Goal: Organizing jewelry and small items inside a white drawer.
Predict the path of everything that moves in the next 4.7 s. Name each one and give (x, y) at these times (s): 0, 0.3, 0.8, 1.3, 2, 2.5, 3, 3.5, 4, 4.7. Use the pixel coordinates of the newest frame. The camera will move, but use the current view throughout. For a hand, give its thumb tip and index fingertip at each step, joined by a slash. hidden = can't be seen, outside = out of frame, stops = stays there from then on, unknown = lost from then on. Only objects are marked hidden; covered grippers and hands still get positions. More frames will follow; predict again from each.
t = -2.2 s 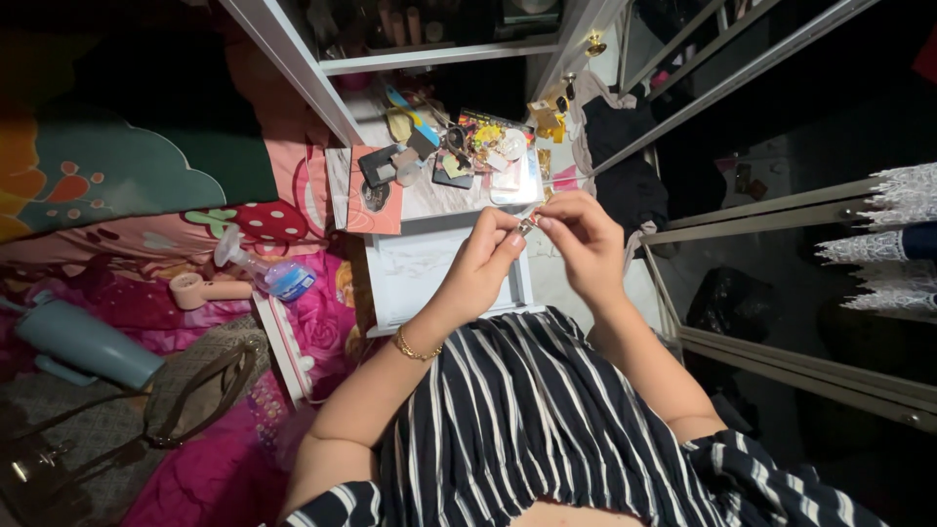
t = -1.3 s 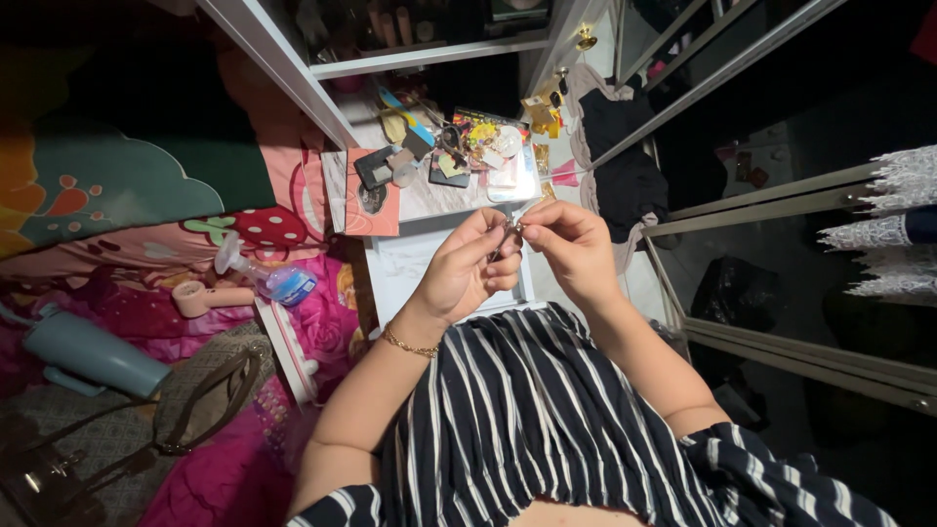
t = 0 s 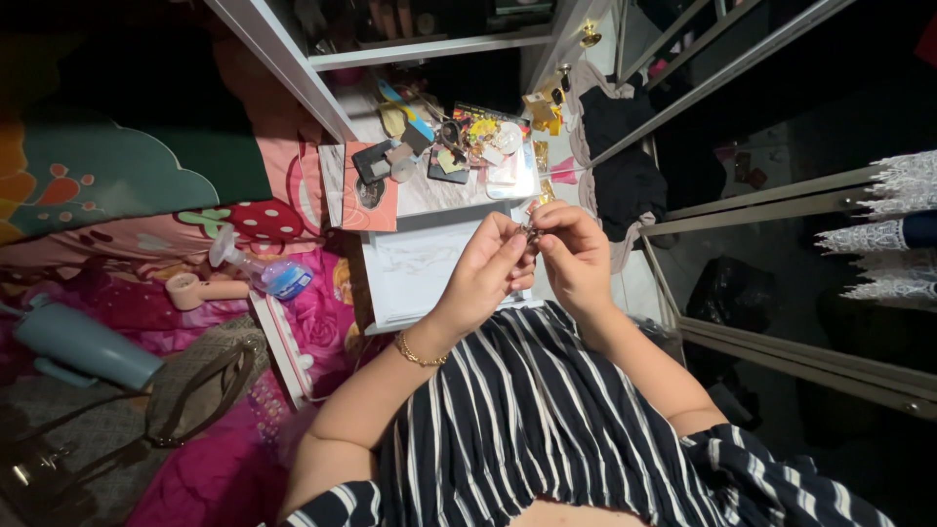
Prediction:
small silver metal clip: (530, 234) (536, 240) (541, 248) (548, 251) (566, 250) (554, 243) (550, 236) (565, 239) (568, 238) (579, 255)
left hand: (516, 236)/(518, 243) (522, 247)/(523, 252) (531, 258)/(526, 260) (536, 262)/(536, 259) (530, 251)/(528, 241) (528, 245)/(540, 222) (532, 251)/(540, 219) (536, 264)/(551, 226) (541, 266)/(556, 229) (555, 277)/(569, 245)
right hand: (540, 242)/(542, 228) (549, 248)/(548, 233) (555, 253)/(549, 238) (564, 253)/(550, 249) (585, 254)/(575, 245) (572, 247)/(551, 236) (566, 232)/(554, 229) (579, 242)/(563, 229) (580, 249)/(566, 232) (588, 267)/(575, 242)

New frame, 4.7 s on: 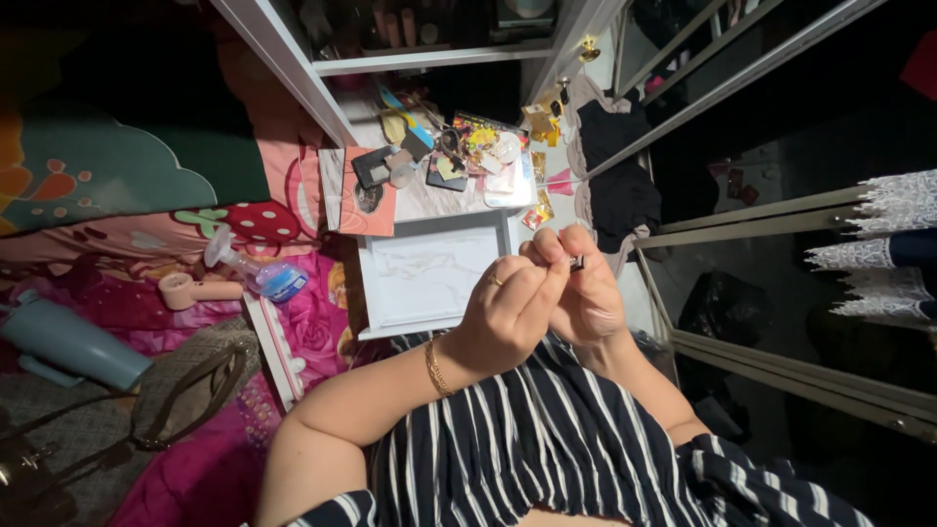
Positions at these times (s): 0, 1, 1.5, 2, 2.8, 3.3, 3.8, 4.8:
small silver metal clip: (575, 263) (568, 242) (566, 251) (558, 258) (564, 254) (557, 254) (548, 259) (516, 219)
left hand: (551, 285)/(565, 254) (556, 270)/(560, 254) (557, 265)/(549, 255) (540, 262)/(547, 252) (548, 269)/(548, 256) (542, 259)/(543, 253) (552, 269)/(537, 258) (505, 228)/(512, 214)
right hand: (584, 276)/(572, 251) (577, 248)/(561, 251) (572, 255)/(561, 258) (564, 266)/(554, 270) (561, 266)/(577, 239) (555, 261)/(552, 242) (553, 267)/(541, 258) (529, 246)/(527, 213)

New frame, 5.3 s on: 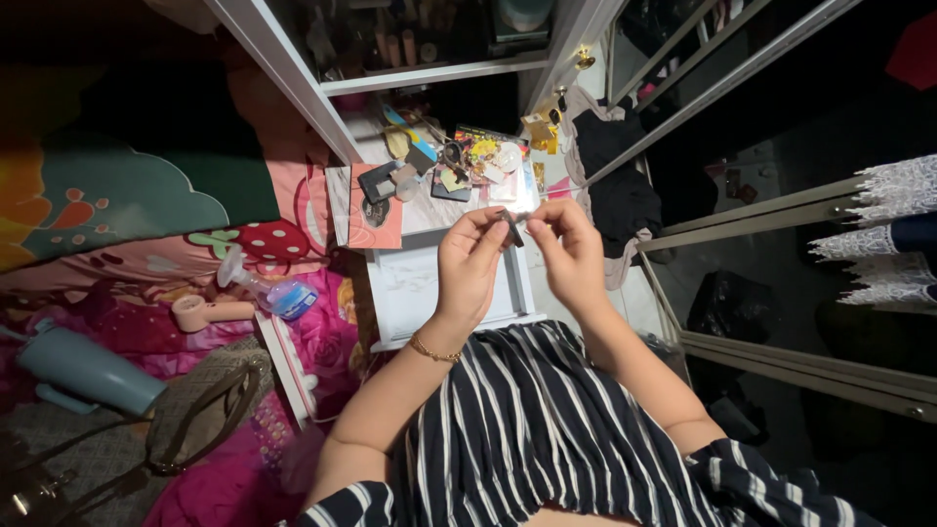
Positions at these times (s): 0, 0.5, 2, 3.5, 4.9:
small silver metal clip: (514, 224) (517, 226) (523, 230) (518, 224) (546, 245)
left hand: (500, 226)/(502, 214) (509, 227)/(513, 216) (518, 230)/(517, 218) (506, 221)/(510, 208) (537, 246)/(546, 231)
right hand: (531, 224)/(533, 220) (527, 241)/(526, 239) (527, 248)/(523, 255) (521, 243)/(512, 255) (553, 261)/(538, 264)

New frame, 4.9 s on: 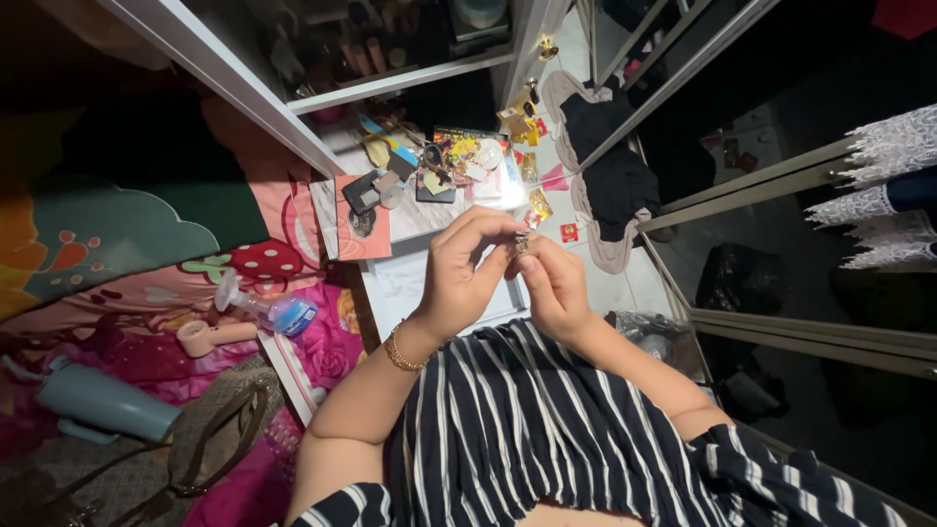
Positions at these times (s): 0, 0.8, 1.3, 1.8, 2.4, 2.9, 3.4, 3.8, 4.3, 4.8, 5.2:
small silver metal clip: (521, 243) (519, 236) (516, 240) (526, 230) (513, 213) (490, 225) (478, 225) (462, 192) hidden hidden hidden
left hand: (511, 245)/(518, 229) (509, 236)/(509, 219) (501, 237)/(506, 220) (503, 230)/(516, 212) (501, 227)/(502, 204) (480, 235)/(479, 212) (468, 238)/(468, 214) (466, 205)/(456, 185) (386, 165)/(370, 160) (322, 241)/(314, 240) (348, 241)/(345, 246)
right hand: (531, 258)/(517, 262) (521, 255)/(514, 267) (526, 257)/(518, 279) (533, 246)/(530, 274) (518, 226)/(512, 246) (498, 241)/(503, 250) (493, 240)/(491, 235) (471, 215)/(473, 204) (406, 59)/(406, 52) (359, 73)/(358, 65) (330, 203)/(297, 177)

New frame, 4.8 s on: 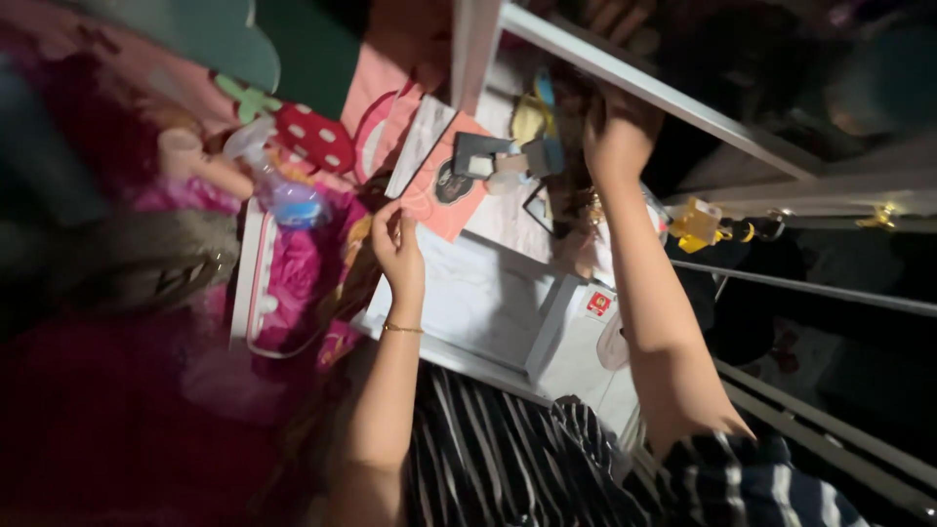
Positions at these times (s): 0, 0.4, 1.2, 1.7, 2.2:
flat pink paper bag with black oval logo: (451, 181) (438, 180) (402, 275) (441, 223) (435, 233)
black rectangular holder: (479, 155) (465, 151) (462, 126) stops
left hand: (408, 213)/(401, 203) (426, 216)/(419, 215) (328, 266)/(319, 254) (351, 242)/(345, 223) (408, 237)/(411, 217)
right hand: (594, 103)/(600, 95) (450, 194)/(445, 148) (408, 283)/(411, 274) (460, 221)/(471, 216) (442, 229)/(454, 222)

